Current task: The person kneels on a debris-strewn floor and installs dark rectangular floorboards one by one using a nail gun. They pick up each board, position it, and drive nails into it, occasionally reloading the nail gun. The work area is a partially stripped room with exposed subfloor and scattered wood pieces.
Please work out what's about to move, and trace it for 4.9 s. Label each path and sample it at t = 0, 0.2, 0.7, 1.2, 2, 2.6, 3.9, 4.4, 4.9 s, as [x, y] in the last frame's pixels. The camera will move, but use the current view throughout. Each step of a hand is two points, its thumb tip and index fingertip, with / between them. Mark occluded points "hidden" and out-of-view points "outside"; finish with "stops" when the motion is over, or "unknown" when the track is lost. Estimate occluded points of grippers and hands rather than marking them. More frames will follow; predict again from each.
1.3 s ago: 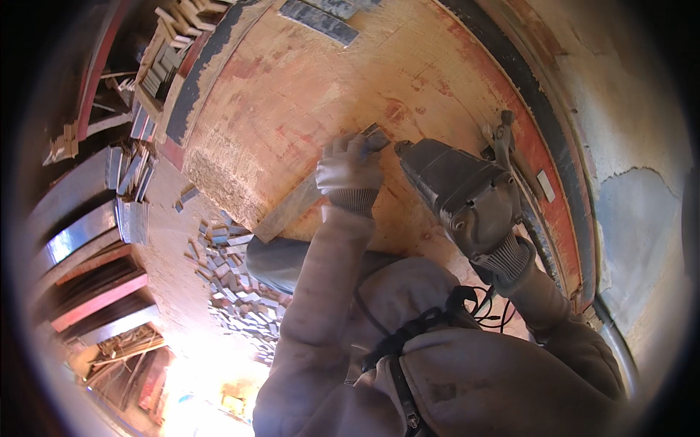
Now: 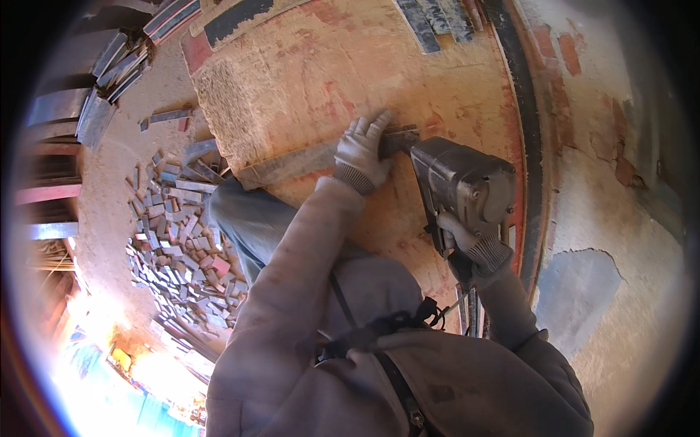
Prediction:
dark pneumatic nail gun: [459, 191] [476, 216] [441, 254] [441, 216] [430, 208] [333, 261] hidden hidden hidden
dark wooden strip with end block: [326, 156] [329, 153] [301, 131] [195, 227] [255, 142] stops
bundle of dark plywood strips: hidden hidden hidden hidden hidden hidden [214, 178] [220, 190] [229, 174]
small bunch of dark wooden strips: hidden hidden hidden hidden hidden [166, 208] [173, 176] [201, 177] [197, 196]
left hand: [389, 160]/[387, 113] [365, 162]/[360, 117] [300, 167]/[290, 141] [184, 248]/[178, 239] [253, 296]/[260, 298] [218, 303]/[218, 298] [180, 198]/[172, 193] [187, 197]/[181, 185] [200, 217]/[190, 208]
right hand: [438, 226]/[434, 218] [467, 229]/[461, 220] [448, 251]/[445, 225] [441, 233]/[470, 213] [417, 210]/[458, 201] [260, 265]/[255, 253] [236, 200]/[240, 185] [242, 203]/[241, 193] [254, 192]/[253, 178]

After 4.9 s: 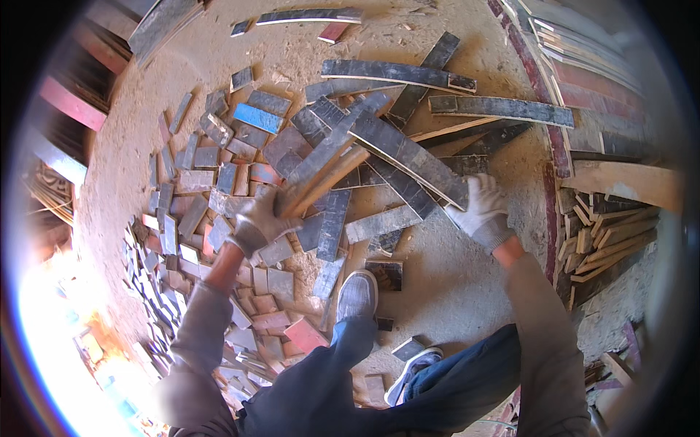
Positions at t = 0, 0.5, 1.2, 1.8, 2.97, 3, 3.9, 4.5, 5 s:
dark wooden strip with end block: [501, 109] [501, 109] [501, 109] [501, 109] [501, 109] [501, 109] [454, 152] [457, 182] [467, 196]
bundle of dark plywood strips: [407, 156] [411, 148] [485, 184] [551, 322] hidden hidden hidden hidden hidden
small bunch of dark wooden strips: [323, 169] [352, 182] [434, 150] [574, 326] hidden hidden hidden hidden hidden
pair of dark plywood strips: hidden hidden hidden hidden [436, 188] [436, 188] [405, 62] [409, 75] [374, 85]
left hand: [303, 225]/[281, 197] [375, 201]/[374, 203] [460, 270]/[456, 245] [510, 353]/[517, 325] [444, 324]/[458, 293] [446, 317]/[456, 284] [341, 97]/[341, 75] [371, 103]/[367, 73] [346, 124]/[334, 97]
right hand: [453, 209]/[470, 179] [429, 210]/[442, 191] [470, 271]/[500, 233] [499, 353]/[514, 336] [559, 328]/[577, 316] [556, 320]/[575, 305] [486, 135]/[475, 117] [495, 178]/[481, 140] [506, 189]/[498, 162]

